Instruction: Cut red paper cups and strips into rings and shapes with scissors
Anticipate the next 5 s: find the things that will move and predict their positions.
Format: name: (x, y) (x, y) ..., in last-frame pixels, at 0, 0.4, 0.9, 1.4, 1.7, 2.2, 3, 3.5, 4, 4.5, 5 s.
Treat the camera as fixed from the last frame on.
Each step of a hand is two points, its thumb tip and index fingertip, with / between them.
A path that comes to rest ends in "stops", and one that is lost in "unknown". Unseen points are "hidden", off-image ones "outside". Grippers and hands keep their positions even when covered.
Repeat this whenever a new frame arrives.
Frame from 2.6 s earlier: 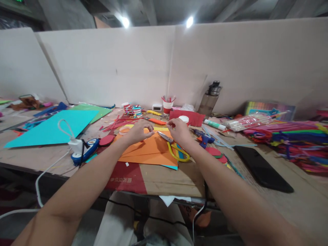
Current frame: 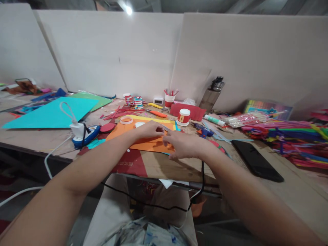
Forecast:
yellow and red handled scissors: (172, 131) (172, 131) (172, 131) (172, 131) (172, 131) (172, 131) (172, 133) (177, 130) (181, 127) (175, 131) (176, 138)
teal paper sheet with cut-out edge: (165, 153) (162, 146) (159, 142) (151, 145) (158, 140) (167, 155) stops
stack of orange and yellow paper sheets: (138, 138) (141, 137) (147, 133) (144, 136) (146, 132) (144, 136) stops
left hand: (163, 134)/(163, 136) (161, 134)/(163, 135) (150, 138)/(152, 138) (151, 135)/(150, 137) (151, 129)/(150, 132) (150, 131)/(149, 134) (153, 145)/(158, 140) (156, 157)/(164, 142) (165, 152)/(166, 142) (174, 139)/(164, 142) (169, 150)/(172, 140)
right hand: (171, 156)/(165, 147) (176, 143)/(173, 145) (176, 138)/(174, 142) (176, 146)/(175, 148) (177, 139)/(177, 141) (171, 150)/(171, 145) (181, 142)/(178, 138) (183, 137)/(182, 131) (185, 132)/(185, 128) (174, 138)/(174, 132) (181, 133)/(181, 139)

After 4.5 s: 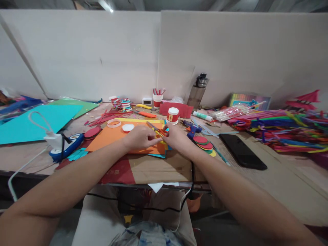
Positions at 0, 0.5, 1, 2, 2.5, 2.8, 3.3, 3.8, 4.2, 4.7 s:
yellow and red handled scissors: (159, 132) (159, 138) (158, 132) (161, 131) (162, 133) (159, 136) (152, 133) (157, 133) (166, 131) (166, 131)
left hand: (162, 139)/(153, 143) (158, 150)/(161, 140) (158, 133)/(157, 129) (160, 134)/(158, 130) (163, 140)/(162, 134) (164, 142)/(162, 135) (139, 125)/(138, 122) (139, 126)/(137, 125) (140, 127)/(137, 126) (152, 140)/(154, 132)
right hand: (163, 138)/(163, 131) (169, 132)/(170, 137) (167, 140)/(169, 139) (172, 148)/(171, 148) (171, 147)/(170, 145) (175, 137)/(175, 141) (158, 138)/(159, 133) (167, 135)/(167, 131) (177, 132)/(178, 129) (172, 133)/(170, 129)

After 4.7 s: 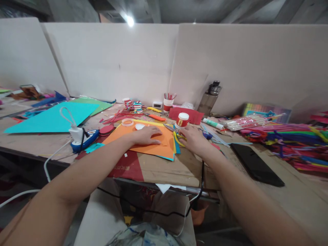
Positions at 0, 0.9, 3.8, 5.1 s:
yellow and red handled scissors: (177, 135) (185, 140) stops
teal paper sheet with cut-out edge: (163, 158) (157, 153) (151, 115) (161, 124)
left hand: (160, 143)/(163, 135) (160, 143)/(163, 137) (120, 92)/(146, 101) (153, 120)/(153, 122)
right hand: (181, 138)/(179, 134) (174, 149)/(168, 147) (175, 129)/(172, 130) (188, 127)/(184, 128)

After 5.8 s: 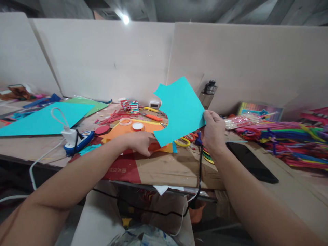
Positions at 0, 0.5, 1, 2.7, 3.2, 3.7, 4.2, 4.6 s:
teal paper sheet with cut-out edge: (179, 111) (178, 110) (152, 139) (151, 143) (139, 160) (145, 148) (141, 154) (137, 163)
stack of orange and yellow paper sheets: (138, 134) (138, 133) hidden hidden (141, 137) (140, 135) (142, 128) (144, 128)
right hand: (204, 111)/(201, 114) (201, 110)/(200, 114) (186, 137)/(181, 135) (173, 151)/(172, 153) (159, 163)/(158, 164) (166, 149)/(162, 149) (167, 165)/(163, 163) (156, 173)/(157, 171)

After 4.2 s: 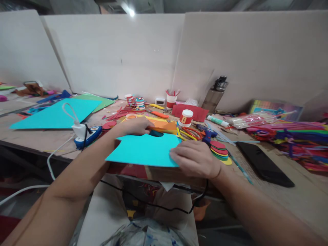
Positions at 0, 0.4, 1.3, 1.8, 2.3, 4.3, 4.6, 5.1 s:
red and white paper cup: (187, 118) (187, 118) (187, 118) (187, 118) (186, 116) (157, 109) (150, 105) (154, 107)
teal paper sheet with cut-out edge: (148, 150) (143, 158) (148, 145) (150, 154) stops
stack of orange and yellow paper sheets: (149, 125) (151, 125) (151, 126) (150, 135) stops
left hand: (149, 132)/(153, 134) (147, 130)/(148, 133) (146, 130)/(150, 134) (150, 141)/(151, 142) (166, 128)/(165, 130) (155, 105)/(155, 107) (155, 105)/(148, 102) (159, 110)/(153, 102)
right hand: (175, 162)/(171, 160) (163, 169)/(163, 168) (168, 155)/(163, 151) (164, 149)/(166, 151) (182, 118)/(189, 108) unknown

